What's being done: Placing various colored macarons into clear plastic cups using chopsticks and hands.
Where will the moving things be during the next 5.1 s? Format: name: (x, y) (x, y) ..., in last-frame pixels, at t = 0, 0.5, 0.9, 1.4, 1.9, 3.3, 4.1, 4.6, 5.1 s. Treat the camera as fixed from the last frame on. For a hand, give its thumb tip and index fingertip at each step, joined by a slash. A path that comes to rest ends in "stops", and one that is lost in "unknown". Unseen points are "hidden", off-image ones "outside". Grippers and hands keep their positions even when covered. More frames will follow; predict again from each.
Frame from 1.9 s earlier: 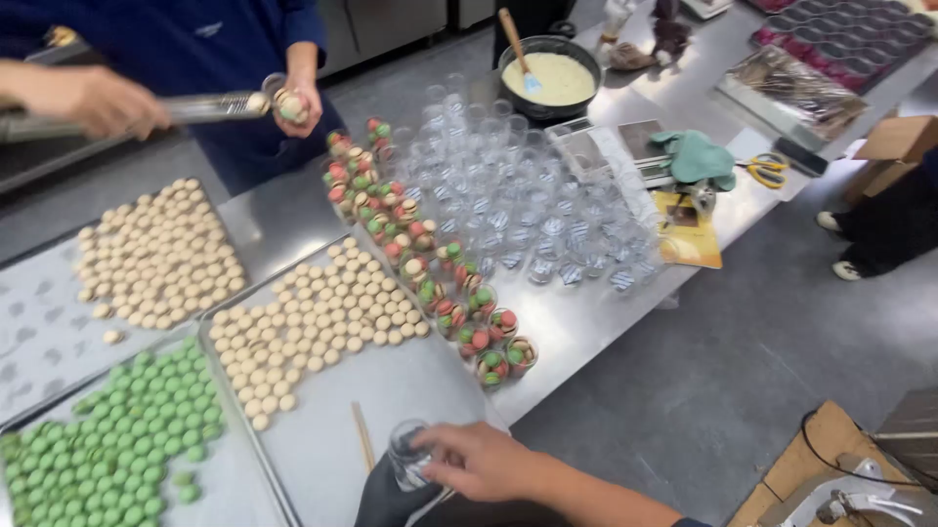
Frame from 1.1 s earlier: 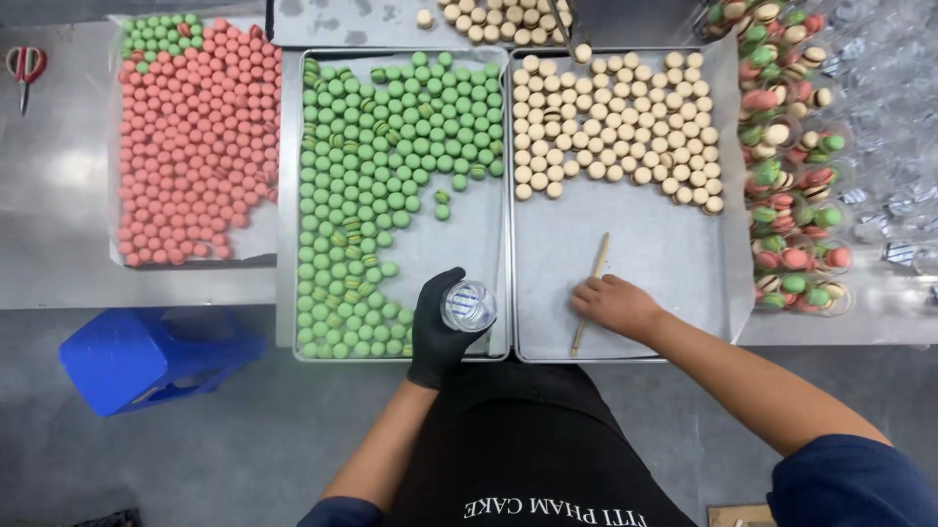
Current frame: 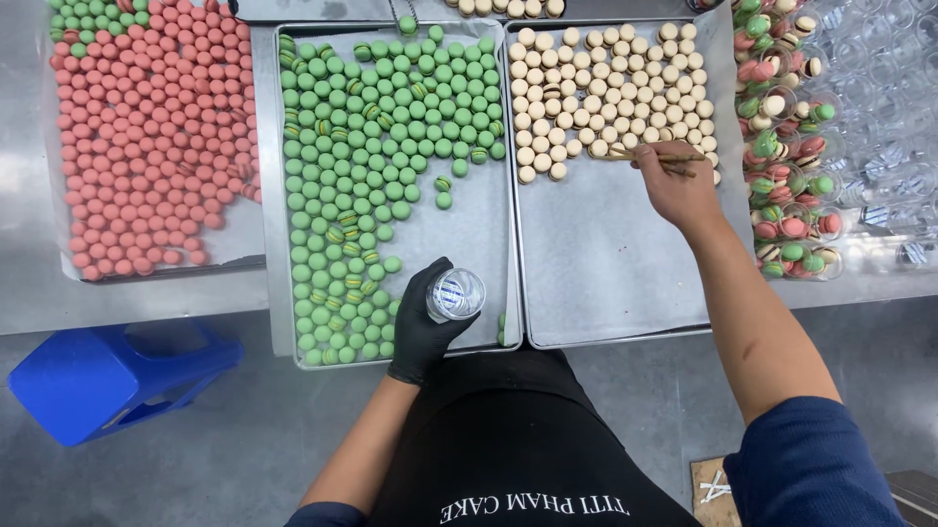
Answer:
clear plastic cup: (456, 296) (457, 297) (461, 294) (473, 286) (477, 298) (410, 300) (390, 307) (435, 309) (448, 329)
pair of wooden chopsticks: (657, 158) (650, 144) (646, 149) (604, 255) (537, 296) (488, 207) (459, 206) (526, 269) (511, 326)
cream macaron: (599, 148) (591, 152) (581, 158) (498, 276) (459, 297) (395, 307) (372, 318) (425, 312) (439, 338)
green macaron: hidden hidden hidden hidden hidden hidden (393, 225) (441, 298) (429, 334)
left hand: (477, 314)/(446, 264) (477, 316)/(445, 266) (478, 314)/(448, 263) (484, 312)/(460, 259) (479, 321)/(460, 268) (424, 318)/(386, 279) (403, 325)/(357, 290) (452, 329)/(412, 281) (465, 352)/(427, 301)
right hand: (642, 149)/(640, 158) (637, 136)/(631, 144) (641, 138)/(630, 146) (606, 243)/(581, 249) (522, 292)/(513, 298) (490, 191)/(481, 198) (461, 189)/(453, 200) (534, 252)/(515, 261) (508, 324)/(495, 327)

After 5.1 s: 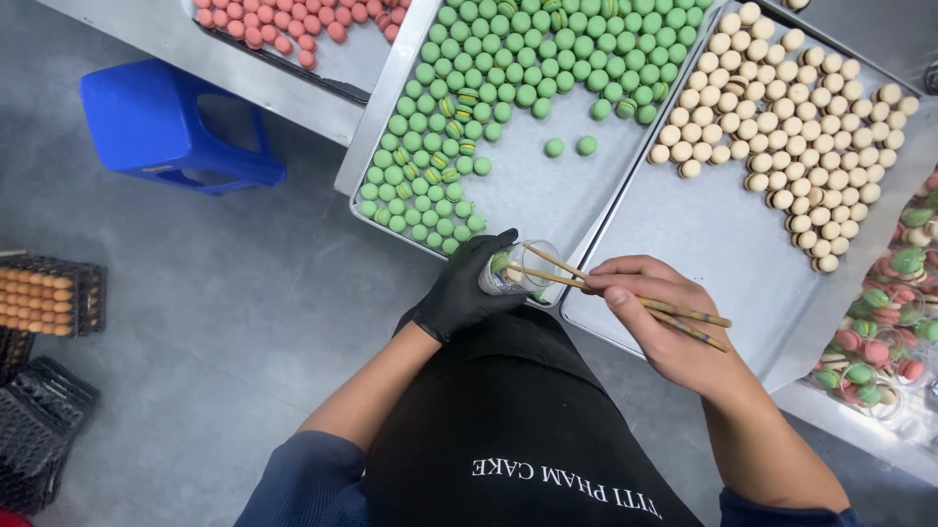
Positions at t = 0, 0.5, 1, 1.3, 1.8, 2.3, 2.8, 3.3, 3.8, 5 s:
clear plastic cup: (520, 269) (415, 214) (259, 189) (244, 189) (261, 169) (252, 170) (234, 168) (269, 155) (328, 189) (356, 214)
pair of wooden chopsticks: (621, 294) (557, 182) (384, 64) (389, 64) (405, 74) (359, 69) (359, 59) (369, 125) (345, 193) (465, 302)
cream macaron: (513, 272) (414, 219) (260, 196) (245, 195) (261, 176) (251, 176) (233, 176) (261, 160) (323, 176) (362, 208)
green macaron: (500, 263) (395, 215) (241, 196) (227, 197) (244, 176) (234, 177) (216, 176) (247, 157) (309, 173) (347, 198)
pink macaron: hidden hidden (315, 72) (315, 72) (315, 72) (315, 72) (298, 56) (255, 130) (238, 163) (341, 217)
left hand: (524, 298)/(515, 232) (428, 246)/(406, 185) (277, 214)/(244, 168) (263, 212)/(226, 165) (277, 194)/(246, 149) (268, 196)/(234, 151) (251, 192)/(214, 150) (279, 178)/(257, 133) (331, 216)/(314, 150) (365, 237)/(351, 180)
right hand: (605, 293)/(586, 289) (576, 164)/(549, 169) (371, 54)/(383, 66) (377, 54)/(388, 64) (399, 59)/(403, 71) (351, 58)/(356, 67) (350, 45)/(354, 52) (393, 98)/(379, 111) (340, 186)/(340, 191) (486, 302)/(470, 291)

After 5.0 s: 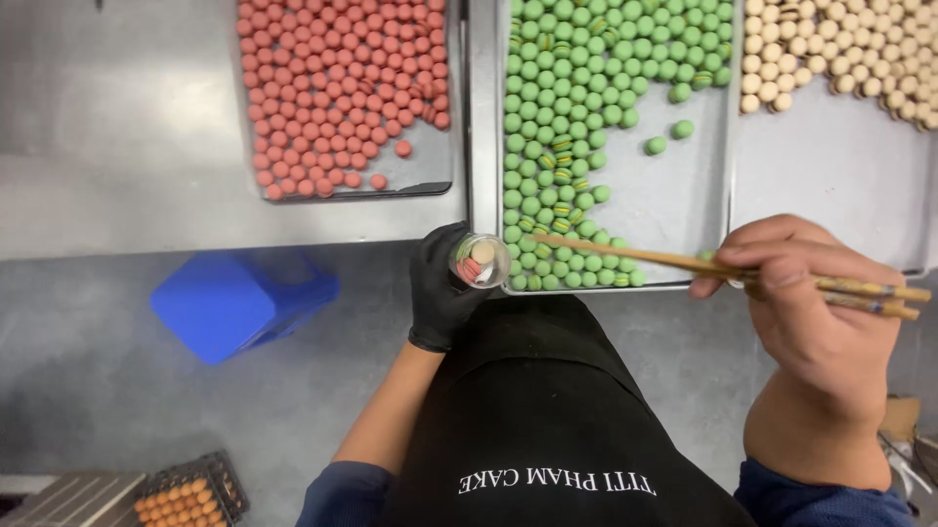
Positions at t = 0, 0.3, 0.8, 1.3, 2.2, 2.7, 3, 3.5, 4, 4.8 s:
clear plastic cup: (479, 261) (573, 248) (648, 219) (641, 213) (654, 227) (671, 245) (655, 246) (610, 241) (602, 230) (614, 224)
pair of wooden chopsticks: (728, 272) (907, 243) (852, 184) (863, 101) (915, 161) (843, 231) (859, 226) (723, 164) (717, 147) (793, 146)
cream macaron: (482, 252) (587, 251) (654, 221) (649, 216) (656, 239) (671, 262) (656, 265) (624, 262) (618, 250) (624, 240)
green macaron: (465, 250) (569, 238) (642, 210) (640, 205) (648, 224) hidden hidden hidden hidden hidden
pink macaron: (469, 269) (569, 258) (642, 224) (636, 220) (639, 237) (654, 252) (638, 255) (606, 260) (600, 251) (607, 241)
cream macaron: (781, 101) (781, 101) (781, 101) (781, 101) (758, 163) (722, 234) (644, 239) (600, 240) (591, 232) (600, 222)
green macaron: (655, 145) (655, 145) (655, 145) (655, 145) (655, 145) (655, 145) (655, 145) (655, 145) (649, 121) (647, 211)
left hand: (494, 276)/(463, 232) (587, 276)/(569, 216) (651, 240)/(647, 189) (655, 236)/(634, 189) (666, 255)/(644, 199) (683, 271)/(668, 212) (664, 275)/(651, 219) (636, 272)/(607, 222) (629, 259)/(593, 213) (638, 250)/(601, 202)
right hand: (763, 260)/(722, 261) outside/(901, 228) (857, 165)/(846, 181) (864, 92)/(849, 99) outside/(911, 145) (838, 220)/(810, 228) (850, 233)/(819, 231) (721, 165)/(714, 160) (711, 151)/(704, 146) (816, 116)/(779, 136)

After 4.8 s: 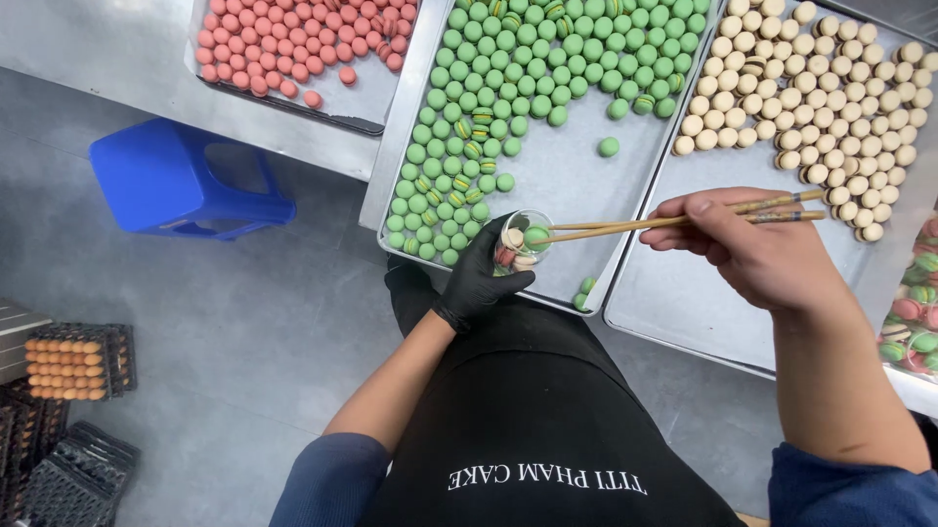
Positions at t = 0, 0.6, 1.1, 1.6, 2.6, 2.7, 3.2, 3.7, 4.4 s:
clear plastic cup: (520, 243) (505, 248) (421, 230) (293, 191) (282, 173) (289, 173) (334, 189) (424, 201) (536, 258)
pair of wooden chopsticks: (677, 221) (543, 209) (456, 29) (361, 89) (394, 102) (377, 137) (323, 213) (446, 308) (703, 358)
pink macaron: (506, 256) hidden hidden hidden (264, 187) (271, 186) (311, 196) hidden hidden
pink macaron: (347, 75) (347, 75) (347, 75) (340, 64) (295, 110) (275, 145) (237, 147) (433, 187) (540, 241)
cream macaron: (511, 237) (499, 239) (415, 226) (293, 192) (282, 172) (290, 171) (328, 184) (408, 193) (511, 243)
green macaron: (536, 237) (509, 261) (428, 242) (307, 206) (293, 189) (299, 190) (345, 199) (425, 209) (525, 262)
left hand: (531, 276)/(519, 218) (523, 283)/(506, 218) (439, 263)/(415, 203) (314, 219)/(285, 171) (296, 202)/(274, 149) (303, 200)/(278, 148) (344, 220)/(316, 158) (435, 228)/(402, 160) (539, 273)/(514, 216)
right hand: (704, 198)/(669, 207) (508, 222)/(512, 227) outside/(439, 19) (352, 99)/(351, 91) (420, 81)/(400, 90) (403, 114)/(381, 123) (323, 218)/(315, 206) (440, 313)/(438, 284) (686, 345)/(671, 328)

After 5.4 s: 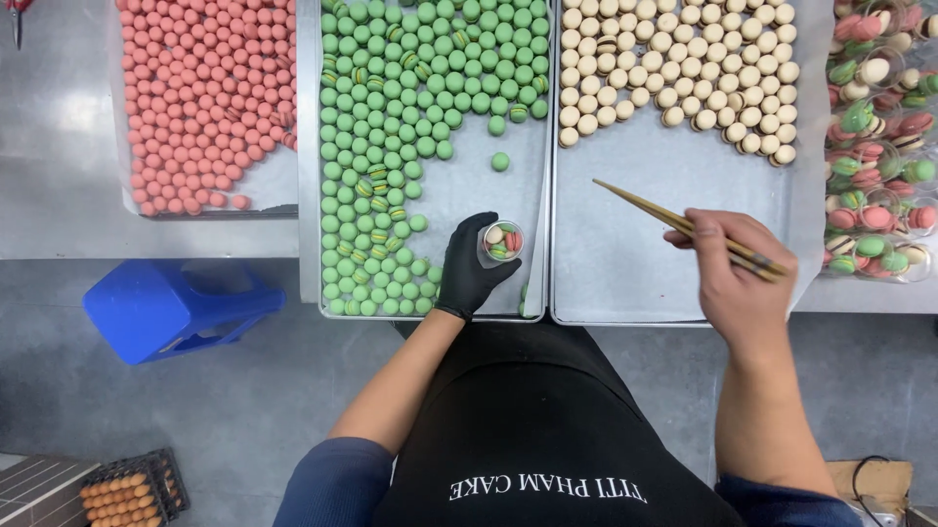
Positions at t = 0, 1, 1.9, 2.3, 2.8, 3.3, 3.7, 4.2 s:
clear plastic cup: (501, 242) (501, 238) (483, 252) (460, 256) (458, 253) (474, 239) (458, 247) (323, 288)
pair of wooden chopsticks: (689, 228) (646, 180) (615, 258) (542, 206) (582, 171) (576, 252) (571, 241) (306, 136)
pink macaron: (513, 240) (510, 240) (489, 245) (466, 249) (464, 248) (418, 260) (382, 270) (337, 282)
cream macaron: (494, 234) (495, 227) (471, 238) (449, 242) (447, 242) (460, 232) (444, 239) hidden
cream macaron: (569, 136) (568, 152) (484, 260) (461, 264) (459, 262) (477, 247) (457, 254) (320, 296)
green macaron: (500, 161) (500, 161) (500, 161) (500, 161) (519, 143) (476, 228) (463, 233) (329, 274)
left hand: (516, 264)/(491, 215) (512, 256)/(492, 211) (493, 268)/(470, 224) (473, 272)/(442, 232) (471, 269)/(440, 229) (486, 254)/(454, 215) (472, 264)/(437, 222) (345, 300)/(299, 269)
right hand: (704, 217)/(688, 216) (654, 171)/(642, 175) (629, 251)/(609, 255) (535, 217)/(534, 205) (587, 166)/(581, 167) (595, 245)/(580, 248) (593, 242)/(573, 241) (299, 129)/(307, 137)

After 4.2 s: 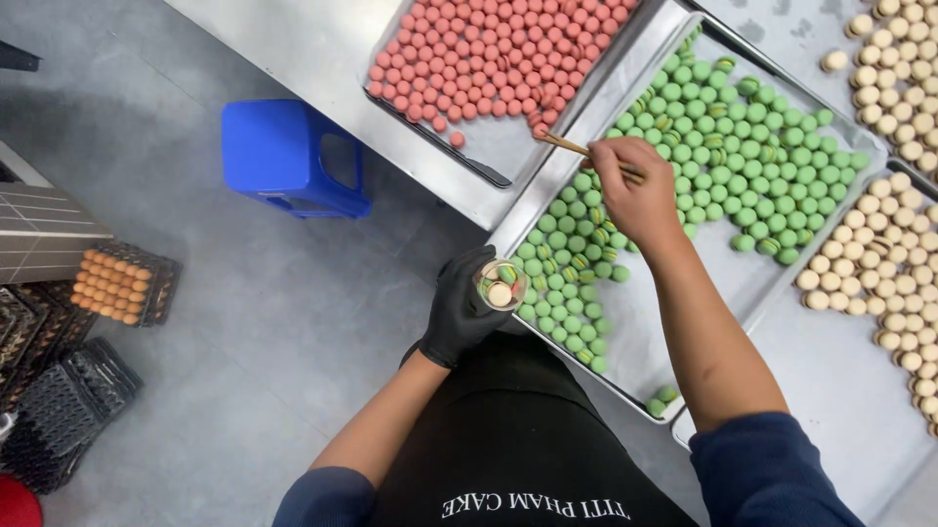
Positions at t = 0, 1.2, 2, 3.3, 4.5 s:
clear plastic cup: (500, 285) (438, 222) (585, 293) (669, 352) (674, 354)
pair of wooden chopsticks: (594, 155) (597, 169) (757, 399) (876, 451) (832, 347)
pink macaron: (516, 288) (453, 229) (601, 309) (683, 361) (687, 364)
cream macaron: (500, 294) (437, 230) (581, 304) (668, 360) (671, 361)
green macaron: (507, 274) (435, 207) (602, 288) (687, 352) (689, 352)
pink macaron: (539, 132) (476, 162) (578, 281) (662, 344) (668, 345)
green macaron: (743, 243) (743, 243) (743, 243) (743, 243) (758, 300)
left hand: (510, 308)/(492, 256) (449, 243)/(428, 196) (592, 322)/(591, 262) (679, 374)/(682, 328) (680, 379)/(689, 333)
right hand: (598, 148)/(589, 155) (641, 155)/(620, 162) (828, 436)/(782, 418) (922, 472)/(893, 456) (851, 352)/(833, 347)

